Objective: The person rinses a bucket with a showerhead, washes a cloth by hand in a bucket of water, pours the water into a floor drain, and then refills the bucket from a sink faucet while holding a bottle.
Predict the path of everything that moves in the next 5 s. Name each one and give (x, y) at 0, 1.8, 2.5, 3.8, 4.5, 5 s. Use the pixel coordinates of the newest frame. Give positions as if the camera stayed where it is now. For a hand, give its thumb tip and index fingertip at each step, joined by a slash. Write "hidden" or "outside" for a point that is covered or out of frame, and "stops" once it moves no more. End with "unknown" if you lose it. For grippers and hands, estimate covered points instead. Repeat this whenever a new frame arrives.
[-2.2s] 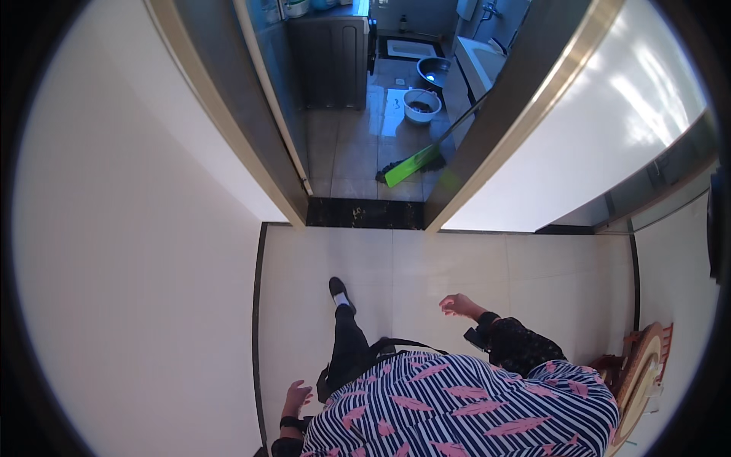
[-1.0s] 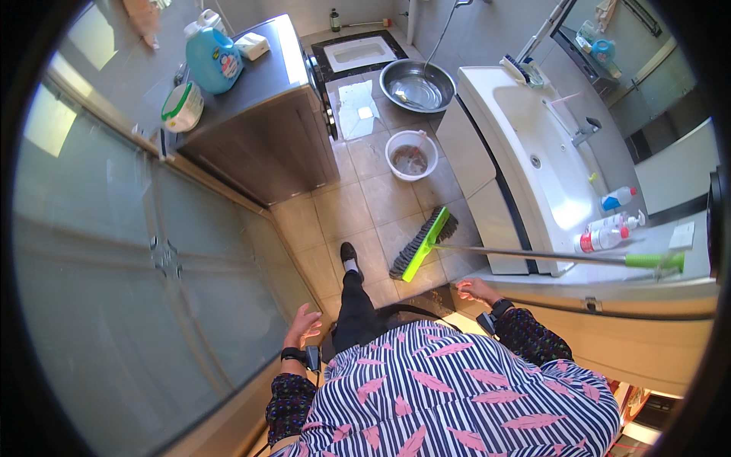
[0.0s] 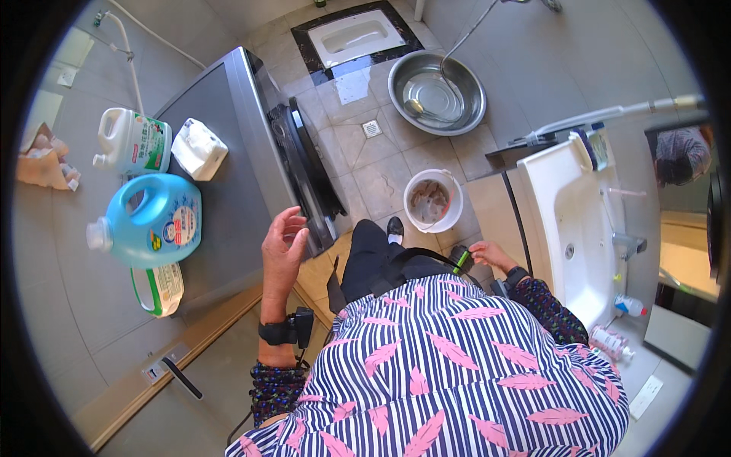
chrome handheld showerhead: (416, 109) (418, 85) (441, 43) (501, 5) outside (545, 4)
left hand: (304, 231)/(299, 212) (391, 144)/(389, 141) (393, 143)/(392, 143) (387, 133)/(382, 130) (466, 10)/(467, 12) (523, 7)/(516, 2)
right hand: (474, 255)/(470, 251) (432, 126)/(431, 122) (457, 99)/(462, 98) (514, 83)/(520, 82) (514, 51)/(523, 54) (506, 56)/(515, 63)

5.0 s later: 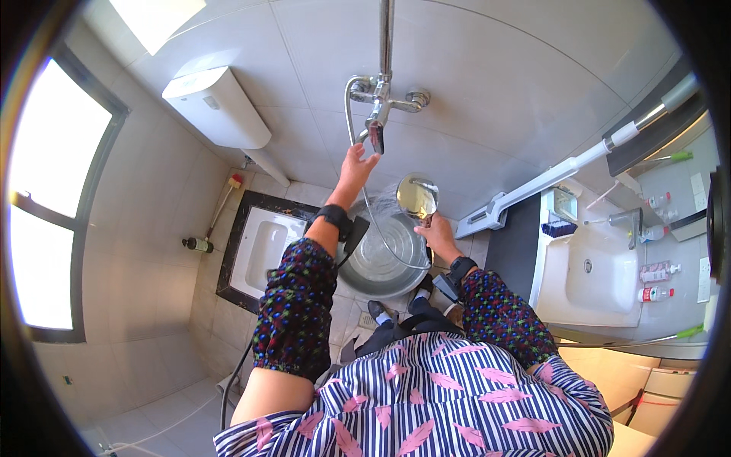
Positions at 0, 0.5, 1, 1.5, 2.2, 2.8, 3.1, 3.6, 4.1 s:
chrome handheld showerhead: (418, 199) (415, 181) (411, 177) (402, 210) (411, 222) (414, 215) stops
chrome shower faucet lever: (376, 137) (372, 126) (376, 125) (385, 150) stops
left hand: (376, 155)/(360, 146) (379, 145)/(366, 139) (376, 146)/(361, 134) (325, 273)/(321, 272) (361, 339)/(358, 337) (360, 352)/(357, 350) stops
right hand: (417, 228)/(428, 219) (417, 212)/(427, 204) (417, 207)/(426, 200) (424, 220)/(427, 215) (437, 220)/(435, 214) (439, 216)/(438, 212) stops

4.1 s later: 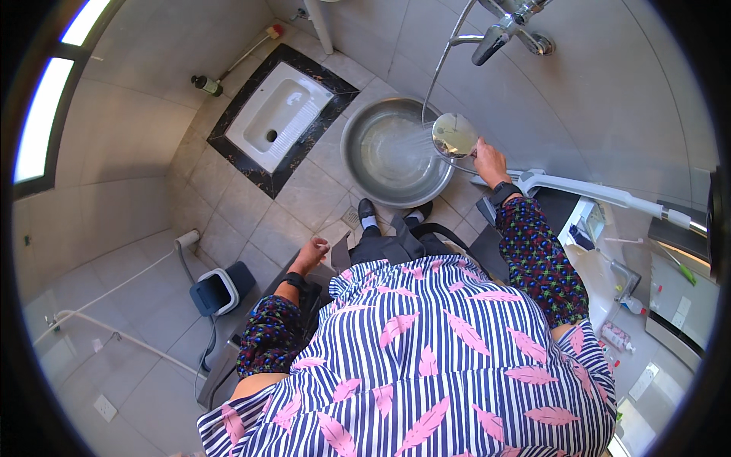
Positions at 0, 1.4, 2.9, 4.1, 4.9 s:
chrome handheld showerhead: (455, 136) (473, 119) (445, 115) (446, 104) (492, 133)
chrome shower faucet lever: (489, 47) (489, 47) (484, 39) hidden (531, 20)
left hand: (329, 247)/(326, 244) (330, 252)/(328, 249) (468, 61)/(459, 39) (473, 49)/(461, 38) (387, 164)/(389, 154)
right hand: (479, 151)/(481, 146) (468, 148)/(481, 143) (450, 137)/(456, 131) (451, 131)/(459, 126) (479, 152)/(483, 148)

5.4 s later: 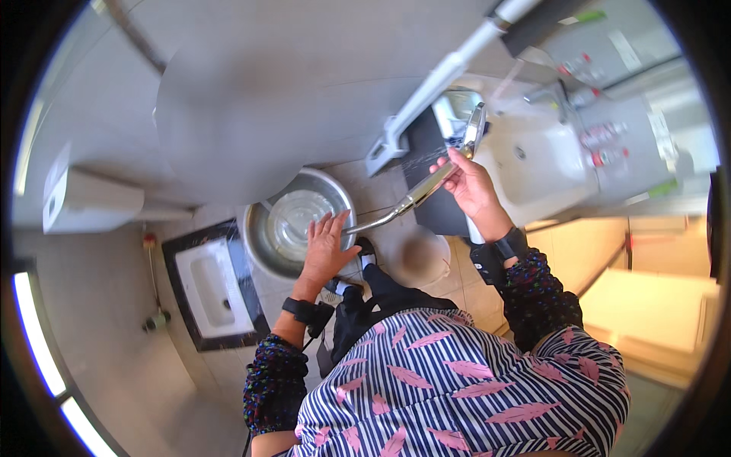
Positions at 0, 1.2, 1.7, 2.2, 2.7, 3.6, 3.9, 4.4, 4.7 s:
chrome handheld showerhead: (471, 135) (495, 127) (524, 147) (524, 147) hidden hidden hidden hidden hidden
white plastic bucket: (420, 258) (420, 258) (420, 258) (420, 258) (435, 242) stops
brown cloth: (420, 248) (420, 248) (420, 248) (420, 248) (420, 248) (431, 243) (439, 249) (423, 241) (428, 250)
left hand: (356, 248)/(346, 213) (400, 174)/(401, 161) (389, 210)/(393, 194) (319, 296)/(321, 291) (406, 251)/(404, 245) (416, 243)/(421, 239) (425, 254)/(431, 249) (420, 234)/(398, 235) (420, 238)/(416, 246)
right hand: (453, 150)/(449, 154) (504, 144)/(498, 138) (481, 278)/(475, 275) (443, 231)/(435, 228) (430, 260)/(425, 260) (434, 267)/(435, 266) (438, 253)/(432, 251) (417, 249)/(416, 251) (431, 256)/(428, 255)

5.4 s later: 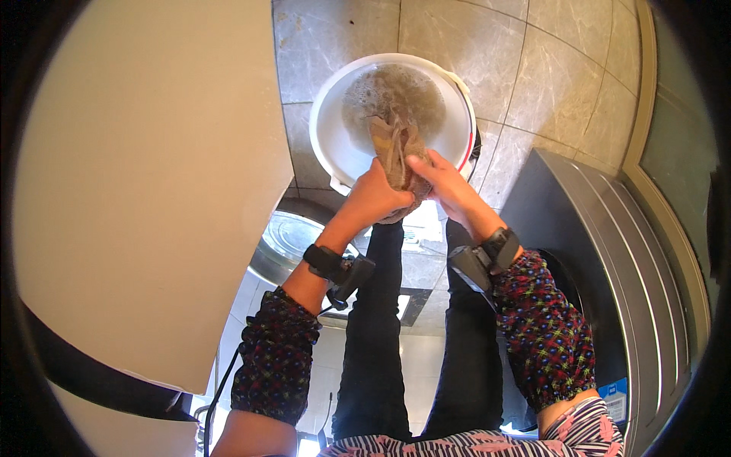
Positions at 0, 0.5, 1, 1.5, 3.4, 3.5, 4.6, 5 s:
brown cloth: (400, 160) (396, 178) (393, 176) (394, 169) (407, 195) (406, 196) (407, 208) (411, 238)
left hand: (414, 195)/(395, 160) (366, 195)/(409, 192) (394, 183)/(404, 181) (403, 180)/(384, 159) (398, 217)/(405, 188) (402, 221)/(409, 192) (389, 229)/(414, 205) (396, 265)/(410, 213)
right hand: (418, 153)/(409, 155) (446, 138)/(395, 137) (383, 152)/(387, 119) (387, 147)/(400, 130) (403, 164)/(409, 156) (397, 165)/(409, 160) (453, 133)/(404, 132) (413, 213)/(412, 204)

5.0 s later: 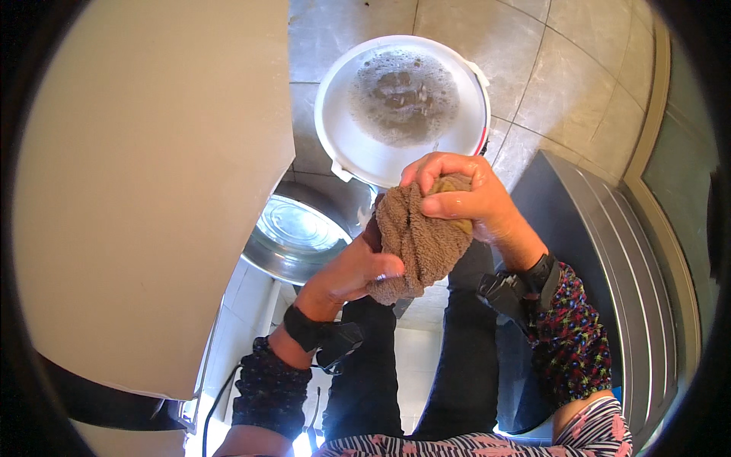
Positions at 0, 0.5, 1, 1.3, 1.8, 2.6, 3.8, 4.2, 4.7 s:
white plastic bucket: (402, 111) (402, 111) (402, 111) (400, 117) (486, 147) hidden (329, 336) (310, 313) (296, 329)
brown cloth: (419, 232) (404, 191) (373, 171) (351, 225) (374, 343) outside (426, 402) (443, 403) (449, 396)
left hand: (405, 261)/(416, 205) (429, 199)/(417, 175) (382, 190)/(372, 174) (357, 243)/(349, 224) (380, 383)/(373, 324) outside (424, 409)/(428, 396) (440, 410)/(445, 396) (447, 405)/(453, 390)
right hand: (428, 205)/(425, 195) (394, 148)/(398, 149) (461, 117)/(487, 88) (464, 145)/(462, 123) (550, 217)/(557, 180) unknown

